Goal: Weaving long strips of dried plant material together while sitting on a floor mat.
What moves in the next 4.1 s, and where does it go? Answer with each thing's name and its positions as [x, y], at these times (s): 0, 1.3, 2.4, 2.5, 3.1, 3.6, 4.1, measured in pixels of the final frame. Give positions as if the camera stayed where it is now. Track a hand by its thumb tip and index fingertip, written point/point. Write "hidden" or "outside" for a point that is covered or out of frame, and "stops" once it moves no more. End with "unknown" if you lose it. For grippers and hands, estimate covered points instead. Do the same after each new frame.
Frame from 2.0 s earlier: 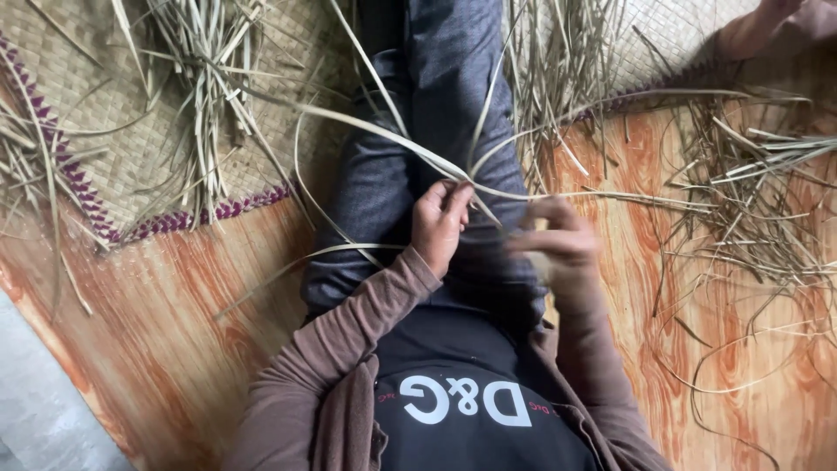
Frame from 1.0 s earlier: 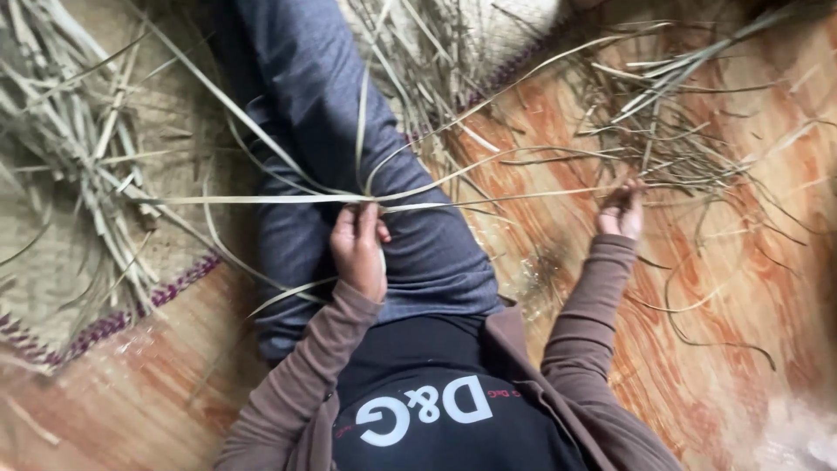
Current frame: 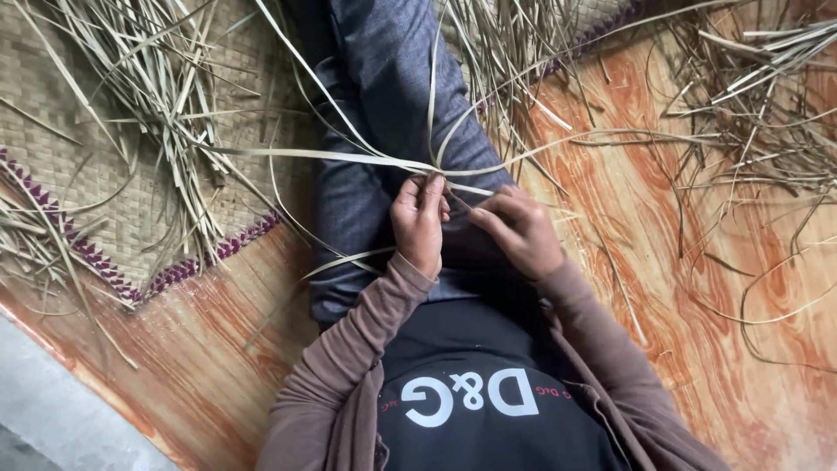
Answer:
interwoven bunch of dried plant strips: [437, 173] [452, 176] [472, 175] [470, 178] [464, 188] [472, 202] [448, 154]
left hand: [437, 173]/[441, 184] [450, 176]/[450, 187] [470, 184]/[469, 175] [471, 186]/[470, 182] [467, 196]/[469, 192] [472, 208]/[472, 204] [447, 165]/[451, 166]
right hand: [472, 214]/[475, 217] [469, 214]/[472, 206] [467, 117]/[481, 128] [474, 69]/[485, 82] outside outside outside

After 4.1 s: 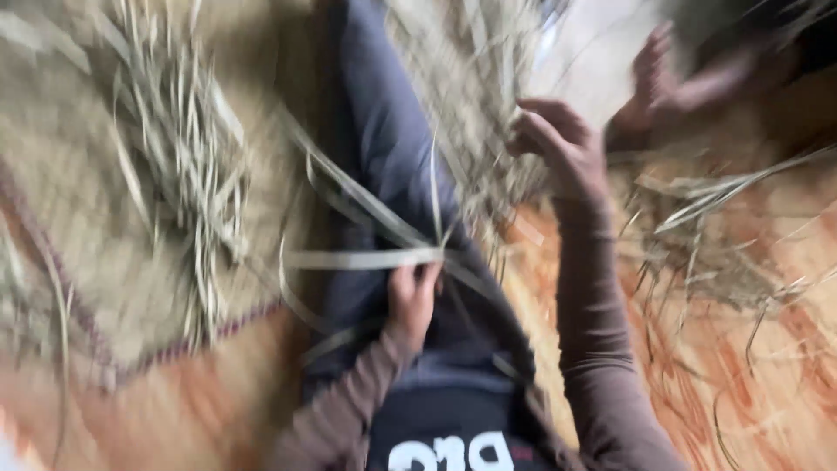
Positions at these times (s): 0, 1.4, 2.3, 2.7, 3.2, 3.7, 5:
left hand: [438, 263]/[441, 264] [438, 239]/[440, 250] [440, 240]/[441, 251] [438, 237]/[439, 248] [442, 242]/[441, 250] [442, 244]/[441, 251] [439, 248]/[440, 252]
right hand: [525, 120]/[524, 101] [455, 263]/[454, 253] [476, 242]/[467, 240] [470, 255]/[470, 252] [447, 222]/[454, 225] [451, 220]/[452, 223] [447, 252]/[454, 253]

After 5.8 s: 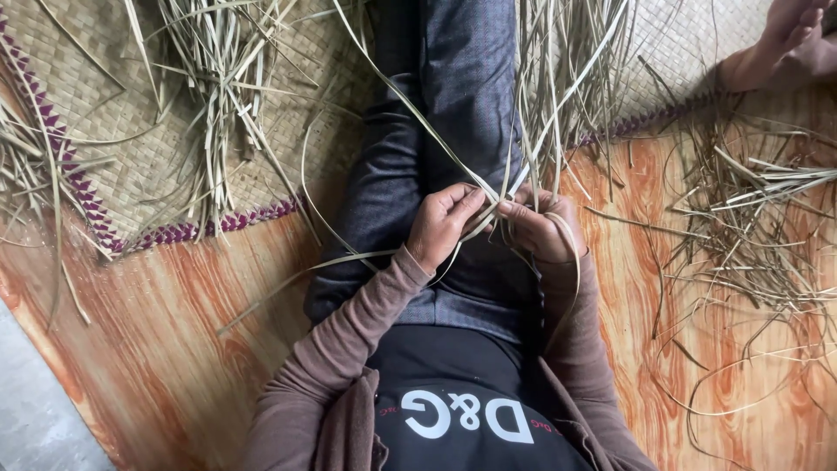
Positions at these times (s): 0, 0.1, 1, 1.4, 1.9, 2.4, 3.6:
interwoven bunch of dried plant strips: [501, 201] [501, 202] [500, 198] [502, 214] [533, 257] [512, 259] [521, 265]
left hand: [483, 191]/[490, 202] [485, 194]/[491, 203] [490, 201]/[492, 201] [478, 202]/[475, 200] [528, 55]/[530, 46] outside outside
right hand: [503, 206]/[513, 215] [504, 205]/[512, 214] [503, 206]/[512, 215] [502, 234]/[501, 228] [529, 264]/[535, 275] [516, 268]/[520, 264] [523, 273]/[527, 272]

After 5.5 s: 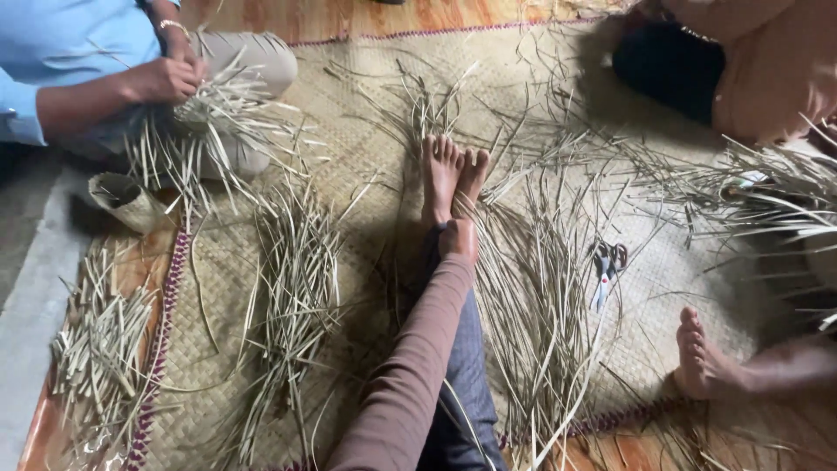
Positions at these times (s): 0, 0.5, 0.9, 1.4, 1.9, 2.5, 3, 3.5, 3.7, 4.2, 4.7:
interwoven bunch of dried plant strips: hidden hidden [501, 470] [456, 436] [440, 407] [424, 405] [419, 404] [421, 405] [416, 402] [414, 406] [409, 404]
single long dried plant strip: hidden hidden [427, 291] [276, 292] [291, 301] [305, 310] [325, 332] [342, 332] [355, 330] [361, 320] [355, 314]
left hand: [465, 228]/[459, 225] [473, 226]/[471, 231] [404, 228]/[408, 220] outside [12, 259]/[5, 270] [337, 403]/[338, 390] [355, 406]/[355, 395] [377, 414]/[377, 410] [384, 412]/[388, 410] [398, 402]/[400, 396] [391, 395]/[391, 392]

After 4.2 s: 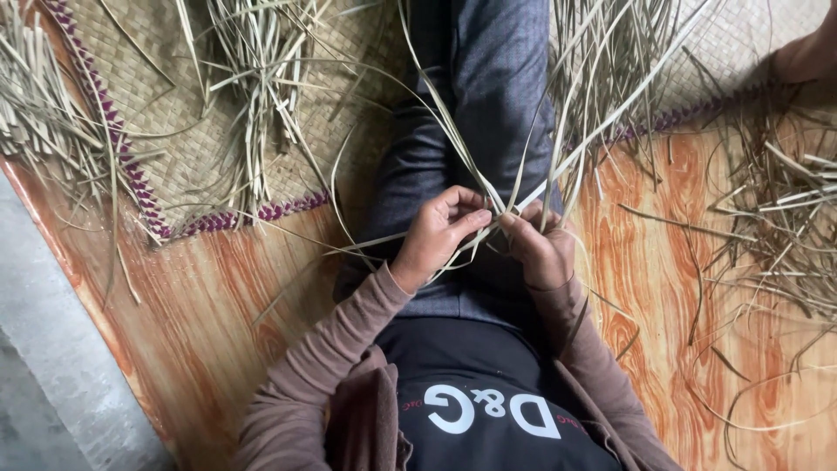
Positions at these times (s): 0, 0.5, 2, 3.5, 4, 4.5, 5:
single long dried plant strip: [428, 109] [426, 104] [426, 106] [426, 112] [432, 118] [420, 130] [419, 123]

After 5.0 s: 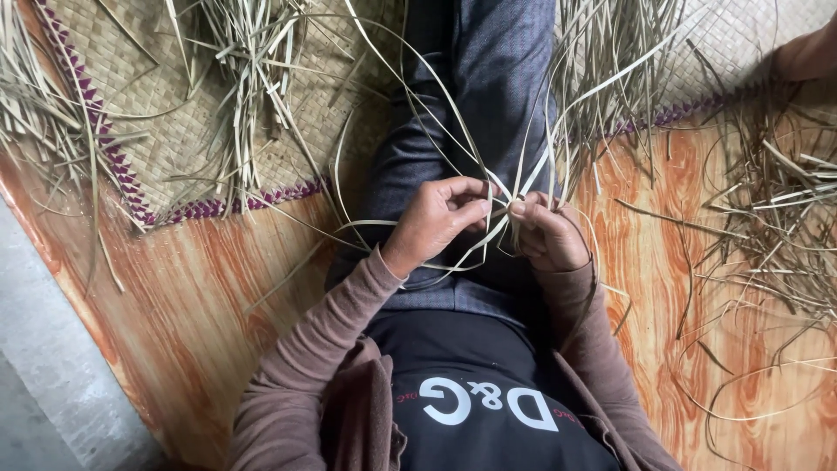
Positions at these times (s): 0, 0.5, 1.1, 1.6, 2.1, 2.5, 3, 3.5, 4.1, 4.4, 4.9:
single long dried plant strip: [424, 106] [429, 98] [435, 120] [440, 123] [434, 111] [437, 108] [351, 103] [423, 111] [439, 105] [444, 110] [451, 108]
left hand: [490, 207]/[494, 191] [492, 210]/[491, 204] [489, 218]/[487, 214] [495, 214]/[492, 215] [492, 214]/[490, 213] [488, 211]/[488, 210] [431, 173]/[431, 169] [452, 216]/[443, 217] [469, 215]/[456, 218] [470, 222]/[462, 220] [494, 212]/[493, 203]
right hand: [517, 206]/[527, 219] [518, 207]/[529, 223] [503, 216]/[511, 229] [503, 217]/[507, 225] [498, 212]/[506, 218] stops

